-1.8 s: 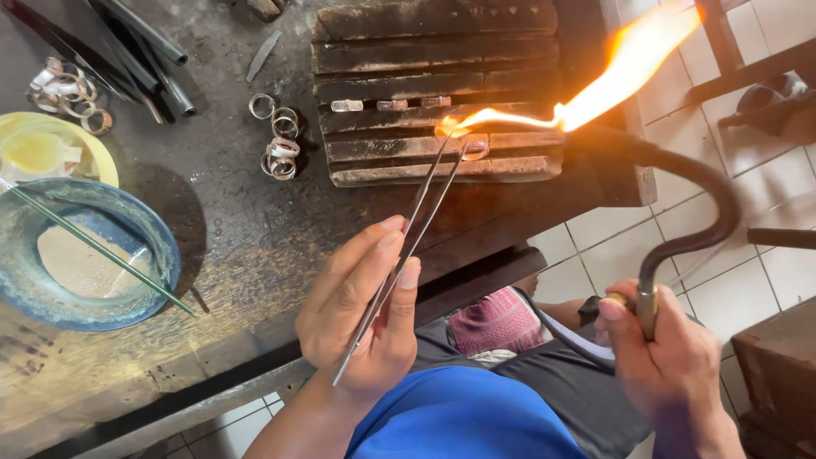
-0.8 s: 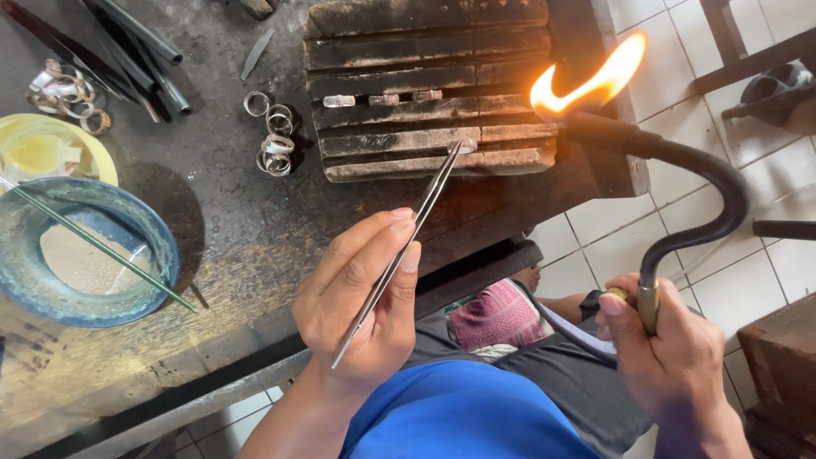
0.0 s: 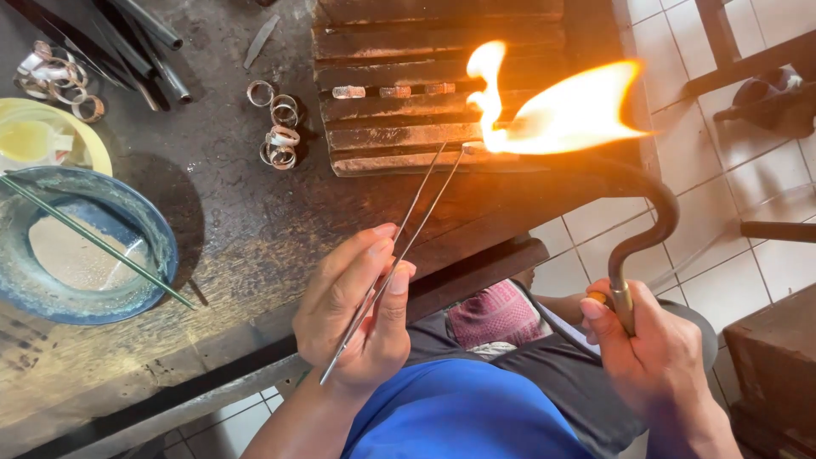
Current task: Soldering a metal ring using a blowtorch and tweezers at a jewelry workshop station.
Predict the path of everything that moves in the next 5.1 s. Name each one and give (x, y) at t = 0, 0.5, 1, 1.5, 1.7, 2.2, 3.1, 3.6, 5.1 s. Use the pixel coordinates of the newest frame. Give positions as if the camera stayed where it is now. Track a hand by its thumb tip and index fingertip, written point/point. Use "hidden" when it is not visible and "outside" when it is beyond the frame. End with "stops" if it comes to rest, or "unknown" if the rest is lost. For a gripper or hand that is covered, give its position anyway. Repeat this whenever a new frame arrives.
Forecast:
gooseneck blowtorch: (667, 217) (790, 170) (758, 176) (715, 180) (671, 203) (691, 207) (749, 192) (656, 216) (732, 195)
long steel tweezers: (388, 268) (375, 275) (378, 284) (383, 285) (399, 275) (403, 272) (404, 278) (409, 276) (359, 213)
left hand: (399, 269)/(387, 250) (384, 275)/(374, 251) (388, 282)/(378, 261) (395, 279)/(386, 261) (409, 276)/(400, 257) (414, 273)/(405, 254) (417, 274)/(409, 259) (421, 276)/(413, 259) (381, 208)/(374, 187)
right hand: (596, 305)/(598, 296) (612, 275)/(606, 277) (600, 280)/(592, 296) (591, 285)/(589, 291) (586, 296)/(587, 301) (595, 290)/(593, 290) (605, 285)/(600, 285) (578, 300)/(578, 303) (647, 301)/(647, 294)

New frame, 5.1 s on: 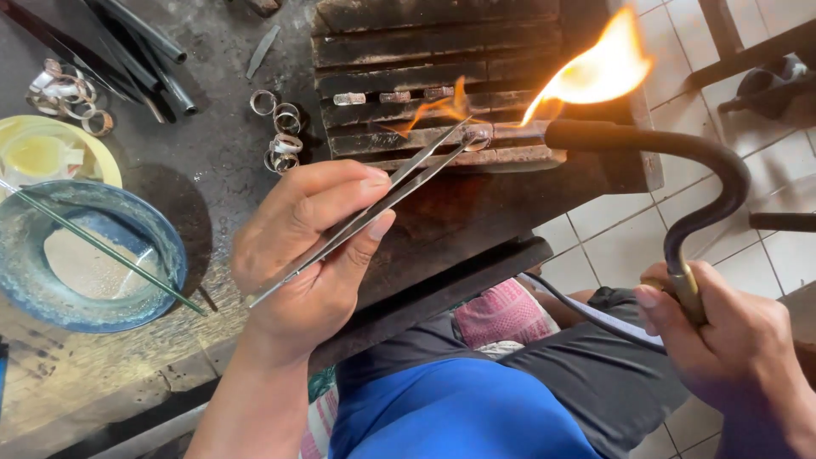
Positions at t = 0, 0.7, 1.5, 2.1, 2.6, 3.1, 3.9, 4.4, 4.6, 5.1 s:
gooseneck blowtorch: (736, 187) (738, 202) (735, 212) (769, 232) (786, 219) (724, 225) (723, 220) (736, 221) (736, 220) (743, 224)
right hand: (653, 296)/(653, 289) (657, 300)/(665, 293) (650, 305)/(658, 298) (673, 289)/(666, 317) (664, 300)/(666, 316) (638, 311)/(647, 298) (637, 312)/(647, 300) stops

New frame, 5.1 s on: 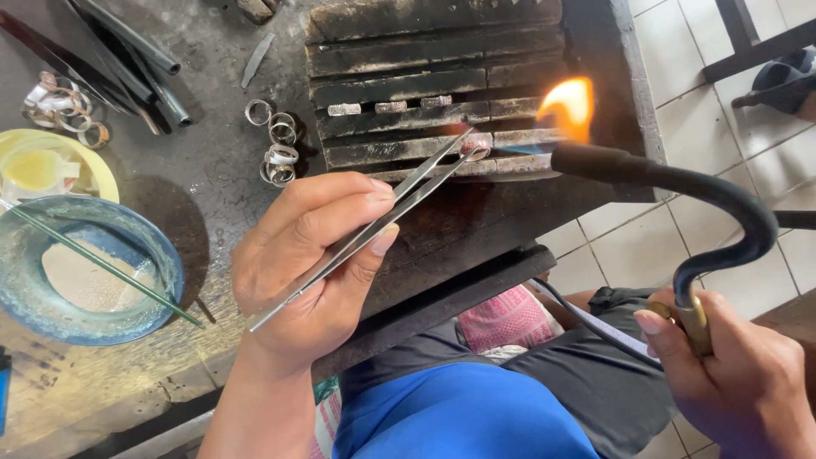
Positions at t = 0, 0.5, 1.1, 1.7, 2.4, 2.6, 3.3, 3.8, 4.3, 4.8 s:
gooseneck blowtorch: (761, 231) (754, 232) (748, 233) (746, 230) (745, 231) (745, 231) (762, 228) outside (730, 179) (713, 185)
long steel tweezers: (366, 232) (368, 233) (367, 233) (366, 233) (368, 232) (368, 232) (364, 230) (338, 267) (413, 263) (421, 264)
silver ring: (476, 147) (476, 147) (476, 147) (476, 147) (476, 147) (476, 147) (476, 147) (476, 147) (476, 147) (493, 157)
left hand: (388, 227)/(385, 205) (390, 226)/(387, 205) (388, 226)/(385, 205) (388, 226)/(385, 205) (390, 226)/(387, 205) (390, 226)/(388, 205) (388, 224)/(385, 203) (357, 268)/(335, 245) (427, 264)/(414, 245) (433, 261)/(423, 245)
right hand: (654, 320)/(665, 307) (650, 323)/(663, 304) (649, 323)/(660, 308) (646, 320)/(659, 304) (645, 321)/(656, 305) (645, 321)/(656, 307) (650, 317)/(659, 306) (630, 300)/(624, 297) (599, 278)/(594, 285) (597, 280)/(600, 300)

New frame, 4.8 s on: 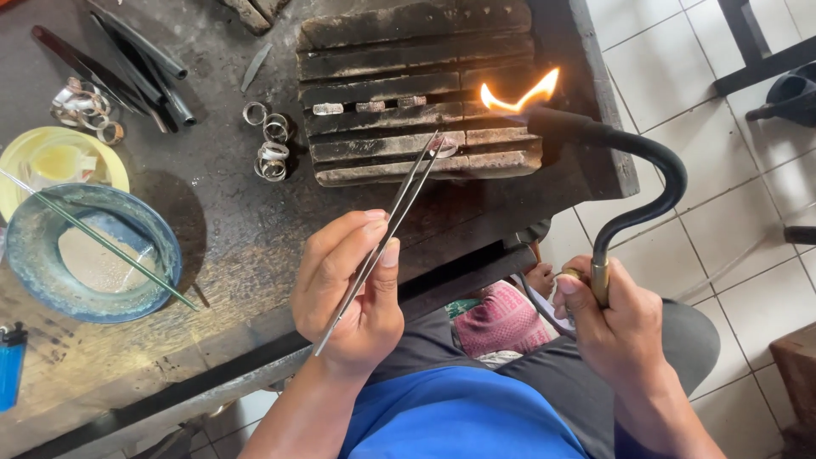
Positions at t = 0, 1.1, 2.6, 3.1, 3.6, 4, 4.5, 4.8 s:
gooseneck blowtorch: (676, 182) (648, 192) (698, 181) (734, 185) (717, 182) (717, 179) (717, 177) (700, 169)
long steel tweezers: (379, 246) (356, 261) (305, 232) (242, 217) (343, 232) (268, 133) (278, 119) (232, 123)
silver ring: (442, 147) (440, 154) (415, 169) (421, 160) (419, 149) (409, 164) (405, 160) (377, 158)
left hand: (390, 244)/(380, 228) (366, 262)/(353, 244) (355, 218)/(354, 203) (313, 180)/(306, 160) (360, 221)/(359, 210) (273, 128)/(285, 127) (286, 114)/(297, 113) (247, 117)/(263, 115)
right hand: (568, 275)/(573, 296) (561, 280)/(565, 287) (579, 282)/(579, 290) (598, 286)/(593, 294) (589, 287)/(586, 293) (587, 285)/(587, 295) (591, 285)/(586, 301) (586, 280)/(584, 287)

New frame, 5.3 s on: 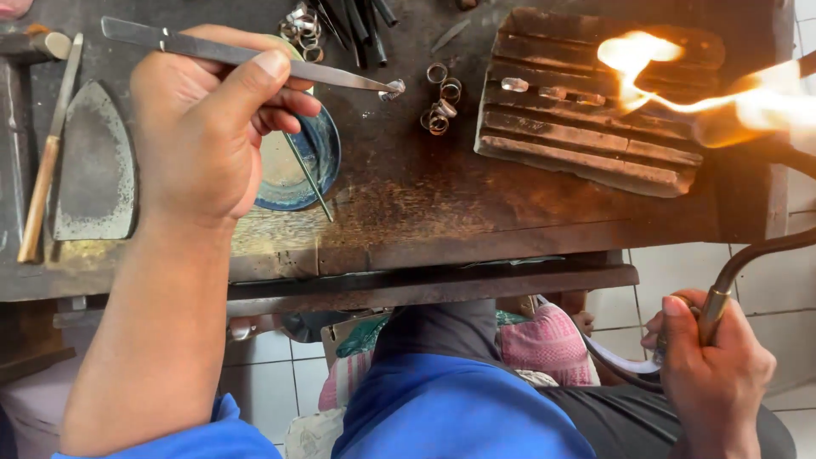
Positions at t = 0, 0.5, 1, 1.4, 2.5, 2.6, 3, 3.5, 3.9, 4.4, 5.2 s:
gooseneck blowtorch: (791, 241) (747, 250) (756, 255) (758, 257) (713, 204) (703, 205) (754, 213) outside (775, 188) (768, 185) (713, 196)
long steel tweezers: (249, 59) (219, 14) hidden hidden (418, 247) (417, 248) (448, 264) (416, 251) (400, 251) (414, 253) (396, 236)
left hand: (281, 61)/(288, 63) (204, 1)/(218, 42) outside (37, 34)/(40, 27) (441, 245)/(435, 232) (444, 246)/(439, 231) (455, 257)/(451, 240) (424, 250)/(421, 232) (411, 261)/(411, 247) (436, 257)/(430, 241) (415, 250)/(405, 235)
right hand: (676, 296)/(672, 306) (669, 301)/(661, 312) (679, 301)/(668, 313) (682, 300)/(671, 311) (625, 293)/(637, 302) (626, 294)/(648, 320) (649, 281)/(653, 293) (672, 273)/(674, 283) (651, 306)/(650, 316) (656, 300)/(658, 307) (651, 304)/(666, 321)

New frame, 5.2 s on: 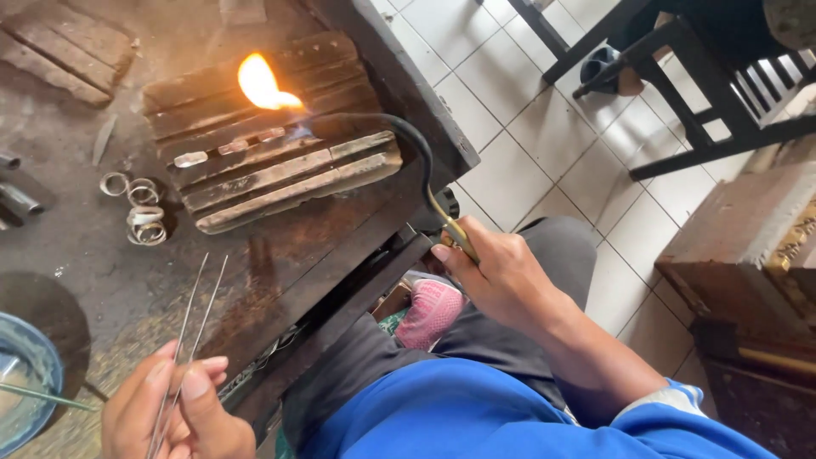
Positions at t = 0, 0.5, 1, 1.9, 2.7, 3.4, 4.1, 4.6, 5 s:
gooseneck blowtorch: (421, 144) (434, 129) (448, 125) (441, 129) (459, 117) (475, 114) (442, 124) (445, 114) (456, 99)
long steel tweezers: (179, 361) (204, 371) (234, 324) (227, 303) stops
left hand: (188, 372)/(162, 368) (197, 369)/(183, 361) (215, 342)/(222, 320) (202, 328)/(218, 301) (147, 378)/(157, 338) (337, 379)/(335, 415) stops
right hand: (441, 251)/(460, 255) (441, 251)/(452, 250) (443, 247)/(456, 248) (448, 249)/(457, 247) (464, 236)/(472, 229) (500, 230)/(521, 223) (493, 228)/(510, 207) (490, 228)/(510, 215) (490, 228)/(503, 224)

